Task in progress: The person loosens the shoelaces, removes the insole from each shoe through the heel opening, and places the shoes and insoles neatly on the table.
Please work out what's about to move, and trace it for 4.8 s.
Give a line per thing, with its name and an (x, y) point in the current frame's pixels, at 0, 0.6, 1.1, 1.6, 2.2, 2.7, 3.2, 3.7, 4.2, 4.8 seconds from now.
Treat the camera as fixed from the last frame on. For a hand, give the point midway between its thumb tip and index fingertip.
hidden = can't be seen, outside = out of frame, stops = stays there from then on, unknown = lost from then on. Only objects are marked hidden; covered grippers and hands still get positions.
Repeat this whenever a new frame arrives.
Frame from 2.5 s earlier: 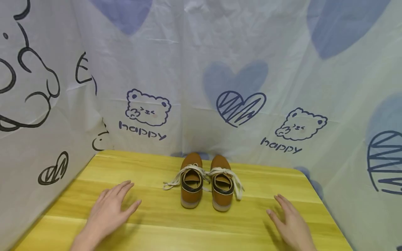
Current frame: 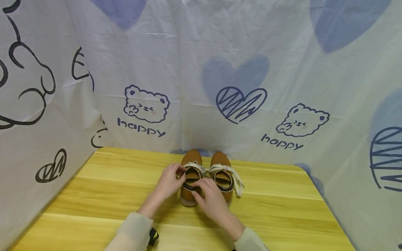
brown leather shoe: (191, 178) (192, 189) (195, 204) (202, 216) (207, 219) stops
cream shoelace: (193, 167) (193, 176) (189, 194) (195, 209) (203, 212) (202, 212) (204, 211) (205, 210) stops
left hand: (185, 170) (186, 178) (184, 181) (195, 199) (199, 206) stops
right hand: (191, 186) (195, 199) (207, 215) (220, 225) (223, 206) (207, 201) (207, 202) (208, 202) (209, 200) (210, 197)

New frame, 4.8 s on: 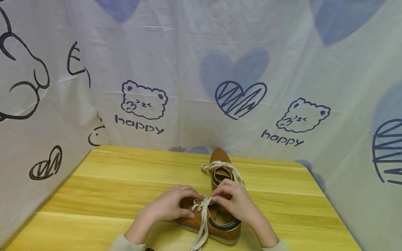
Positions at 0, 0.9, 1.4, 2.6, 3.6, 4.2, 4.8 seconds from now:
right hand: (209, 194) (213, 189) (216, 186) (221, 182) (228, 178) (233, 175) (235, 175)

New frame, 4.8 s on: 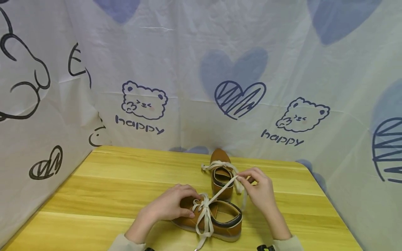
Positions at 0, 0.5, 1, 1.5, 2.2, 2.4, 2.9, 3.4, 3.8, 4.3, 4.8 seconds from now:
right hand: (235, 174) (236, 174) (239, 173) (242, 171) (248, 169) (249, 169) (254, 168) (258, 167) (261, 167) (266, 167) (271, 167)

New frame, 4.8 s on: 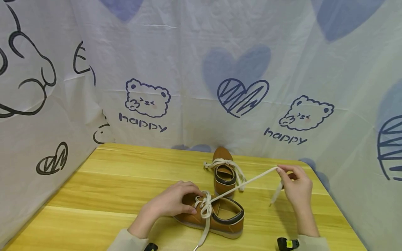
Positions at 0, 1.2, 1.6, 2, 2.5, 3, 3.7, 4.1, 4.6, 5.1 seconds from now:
right hand: (273, 165) (286, 165) (290, 166) (296, 166) (300, 167) (304, 169) (308, 170) (312, 172) (313, 172) (296, 167)

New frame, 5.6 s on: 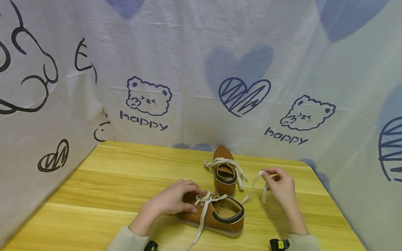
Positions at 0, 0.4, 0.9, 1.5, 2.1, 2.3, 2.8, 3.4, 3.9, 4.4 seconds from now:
right hand: (259, 169) (239, 181) (233, 181) (212, 191) (207, 196) (208, 195) (210, 191) (211, 187) (209, 193) (211, 188)

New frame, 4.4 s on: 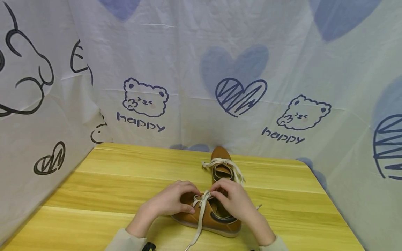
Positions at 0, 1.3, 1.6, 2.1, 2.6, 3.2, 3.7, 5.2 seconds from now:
right hand: (209, 188) (209, 193) (210, 190) (216, 184) (216, 187) (211, 193) (213, 191) (215, 193)

